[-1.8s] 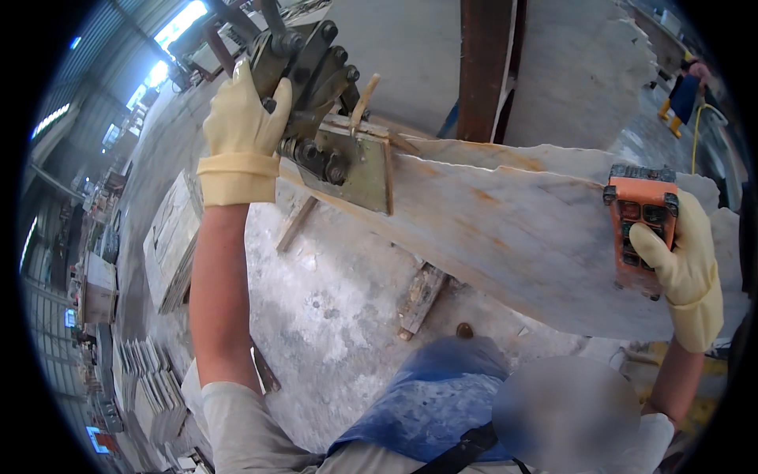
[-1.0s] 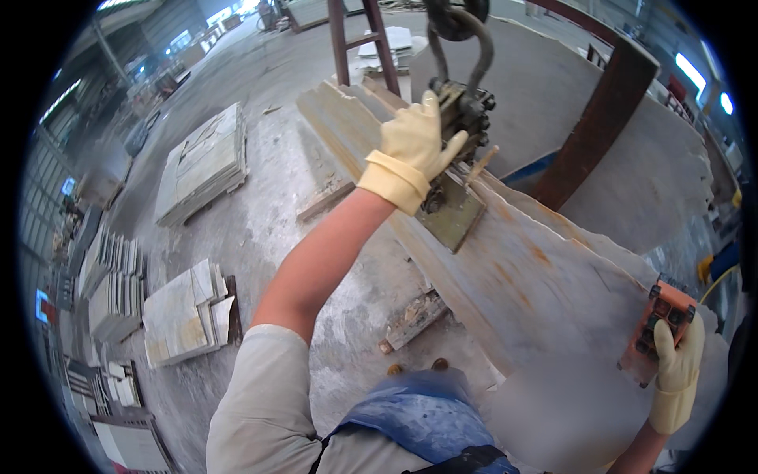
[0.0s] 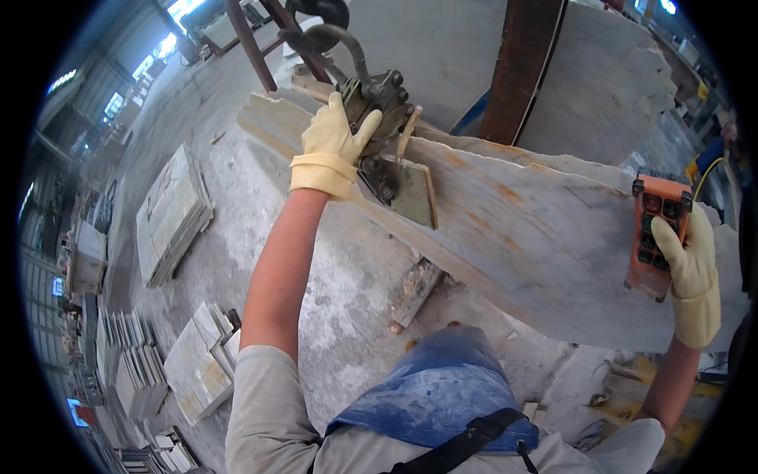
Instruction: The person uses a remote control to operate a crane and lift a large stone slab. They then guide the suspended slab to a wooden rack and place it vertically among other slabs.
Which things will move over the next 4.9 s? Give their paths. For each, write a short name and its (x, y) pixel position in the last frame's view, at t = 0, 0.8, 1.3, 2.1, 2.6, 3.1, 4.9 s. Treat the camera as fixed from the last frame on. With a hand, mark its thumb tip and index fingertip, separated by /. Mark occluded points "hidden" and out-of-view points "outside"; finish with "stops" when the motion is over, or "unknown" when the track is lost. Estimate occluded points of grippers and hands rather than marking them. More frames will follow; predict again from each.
orange crane remote control: (656, 235) (686, 208) (693, 210) (687, 216) (690, 217) (685, 219) hidden
large white stone slab with orange veins: (480, 225) (480, 225) (480, 225) (480, 225) (480, 225) (480, 225) (444, 238)
metal scissor lifting clamp: (385, 154) (381, 149) (383, 147) (382, 144) (383, 137) (374, 134) (389, 122)
crane hook with yellow block: (317, 24) (283, 72) (294, 59) (317, 21) hidden hidden hidden
left hand: (376, 116)/(341, 99) (368, 144)/(338, 96) (379, 113)/(354, 90) (376, 113)/(343, 90) (371, 93)/(329, 71) (351, 87)/(297, 67) (310, 22)/(230, 11)
right hand: (655, 222)/(656, 199) (700, 195)/(690, 161) (716, 191)/(702, 155) (730, 186)/(711, 155) stops

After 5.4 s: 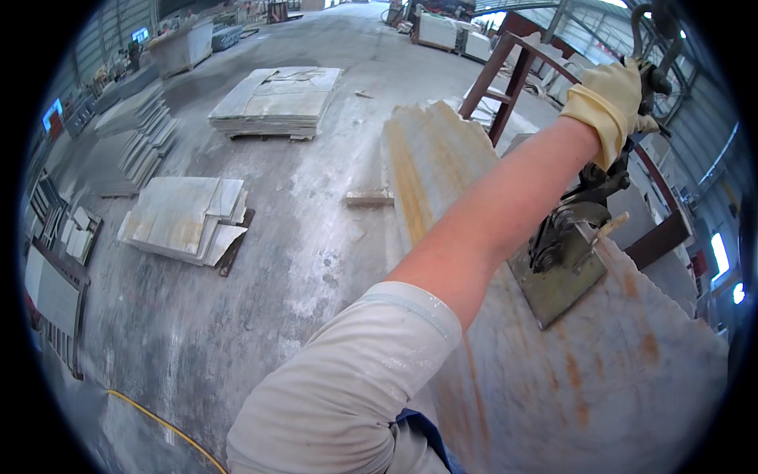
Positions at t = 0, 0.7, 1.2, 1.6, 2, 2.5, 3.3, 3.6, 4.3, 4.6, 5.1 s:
orange crane remote control: hidden outside (388, 403) (354, 338) (315, 278) (327, 212) (345, 141) (338, 128) (340, 118) stops
large white stone slab with orange veins: (527, 338) (513, 325) (534, 341) (534, 341) (534, 341) (534, 341) (534, 341) (534, 341) (534, 341) (417, 150) (426, 161)
metal scissor lifting clamp: (574, 219) (591, 230) (579, 237) (579, 237) (579, 237) (579, 237) (579, 237) (579, 237) (579, 237) (579, 237) (458, 96)
left hand: (652, 126)/(623, 80) (641, 96)/(617, 45) (293, 319)/(296, 316) (260, 324)/(264, 322) (257, 269)/(255, 274) (254, 223)/(251, 230) (262, 159)/(257, 167) (297, 124)/(295, 128) (368, 98)/(381, 92) (395, 98)/(411, 93) (401, 113)/(406, 118)

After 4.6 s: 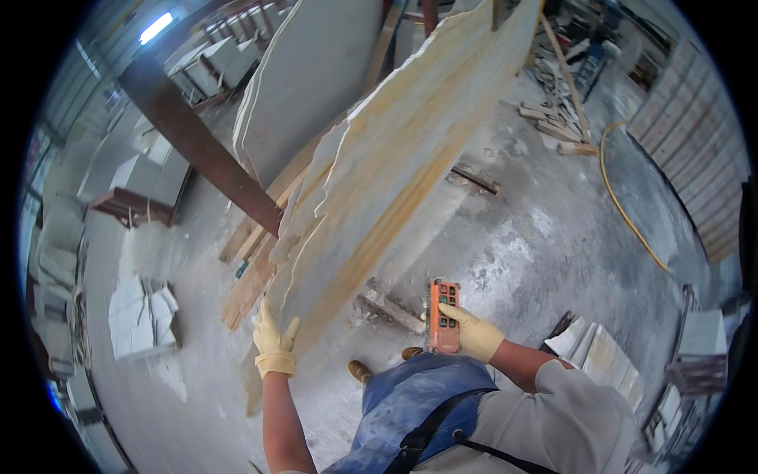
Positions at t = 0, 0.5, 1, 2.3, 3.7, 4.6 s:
orange crane remote control: (444, 315) (417, 355) (415, 359) (406, 385) (438, 413) (489, 414)
large white stone slab with orange veins: (409, 154) (412, 140) (415, 137) (424, 176) (479, 203) (515, 205)
metal scissor lifting clamp: (502, 12) outside outside hidden hidden hidden
left hand: (295, 323)/(267, 301) (296, 314)/(295, 307) (297, 312)/(295, 304) (347, 308)/(345, 308) (401, 296)/(396, 294) (427, 287)/(419, 281)
right hand: (443, 316)/(434, 311) (407, 364)/(412, 348) (419, 356)/(414, 348) (415, 381)/(416, 375) (449, 414)/(449, 407) (497, 413)/(499, 408)

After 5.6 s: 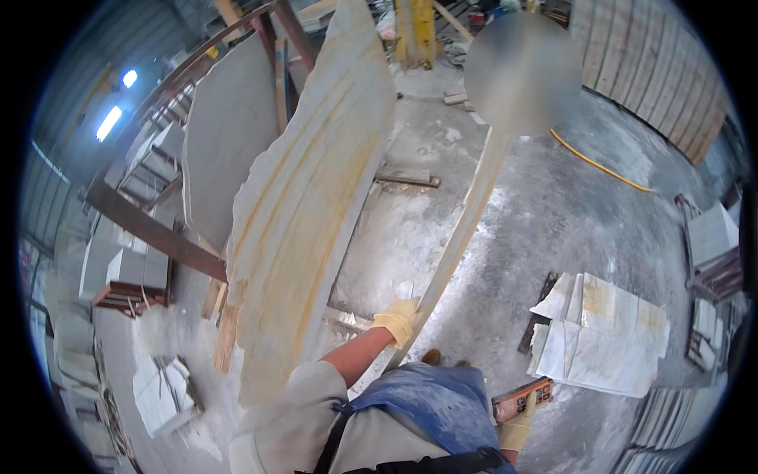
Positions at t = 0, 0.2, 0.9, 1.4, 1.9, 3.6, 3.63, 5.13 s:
orange crane remote control: (522, 399) (532, 380) (573, 318) (586, 290) (596, 260) (614, 198) (613, 197) (614, 108)
large white stone slab with orange veins: (483, 178) (489, 181) (520, 159) (542, 153) (564, 139) (578, 95) (579, 93) (564, 42)
left hand: (427, 308)/(421, 308) (432, 305)/(427, 304) (461, 286)/(455, 288) (493, 261)/(484, 266) (517, 237)/(509, 240) (530, 172)/(516, 177) (529, 171)/(515, 177) (534, 51)/(530, 55)
right hand: (530, 397)/(528, 388) (533, 379)/(538, 369) (581, 311)/(571, 311) (583, 292)/(588, 282) (599, 256)/(595, 253) (616, 192)/(613, 195) (616, 192)/(613, 195) (616, 104)/(615, 108)

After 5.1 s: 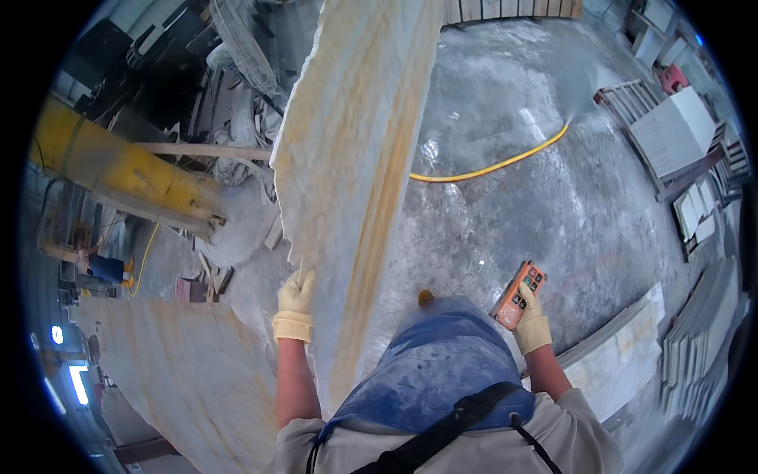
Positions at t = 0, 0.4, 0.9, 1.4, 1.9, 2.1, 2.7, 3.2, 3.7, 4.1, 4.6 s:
orange crane remote control: (519, 295) (514, 256) (517, 177) (529, 172) (511, 133) (510, 133) (509, 111) (504, 98) (498, 98) (502, 99) (525, 110)
large white stone slab with orange veins: (353, 142) (356, 111) (357, 68) (348, 62) (347, 44) (350, 38) (341, 43) (337, 25) (355, 6) outside outside
left hand: (311, 274)/(310, 272) (302, 214)/(294, 203) (297, 47)/(280, 44) (312, 17)/(293, 24) (301, 7)/(283, 23) (299, 3)/(281, 18) (293, 3)/(283, 7) (272, 11)/(277, 3) outside/(279, 19) outside/(289, 11) outside
right hand: (524, 284)/(520, 282) (519, 247)/(514, 246) (521, 165)/(515, 168) (535, 162)/(525, 166) (516, 124)/(506, 128) (520, 121)/(510, 125) (526, 103)/(511, 100) (505, 94)/(499, 96) (506, 92)/(498, 96) (509, 92)/(501, 96) (532, 105)/(527, 107)

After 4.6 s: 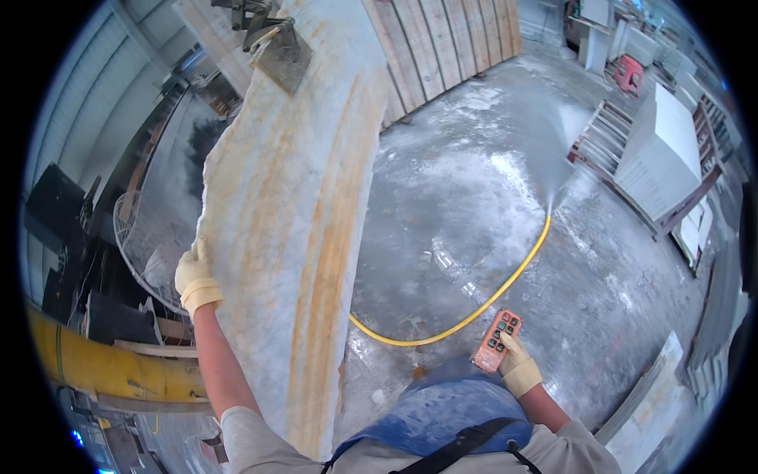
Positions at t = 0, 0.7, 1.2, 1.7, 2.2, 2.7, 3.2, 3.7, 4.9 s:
orange crane remote control: (496, 340) (527, 304) (517, 222) (526, 174) (546, 151) (528, 138) (519, 114) (510, 108) (506, 108)
large white stone slab with orange veins: (294, 201) (370, 136) (393, 82) (411, 72) (420, 96) (419, 74) (416, 59) (422, 33) (473, 26)
metal scissor lifting clamp: (276, 45) (367, 1) outside hidden hidden hidden hidden hidden outside
left hand: (201, 238)/(198, 260) (283, 148)/(270, 168) (329, 98)/(316, 113) (369, 63)/(356, 74) (379, 56)/(365, 67) (386, 43)/(374, 51) (403, 28)/(397, 34) (403, 20)/(395, 29) (437, 10)/(425, 15)
right hand: (504, 335)/(498, 327) (535, 300)/(530, 293) (525, 217)/(522, 215) (532, 166)/(525, 168) (548, 141)/(540, 149) (531, 128)/(523, 137) (518, 122)/(514, 110) (514, 116)/(510, 107) (509, 103)/(505, 108)

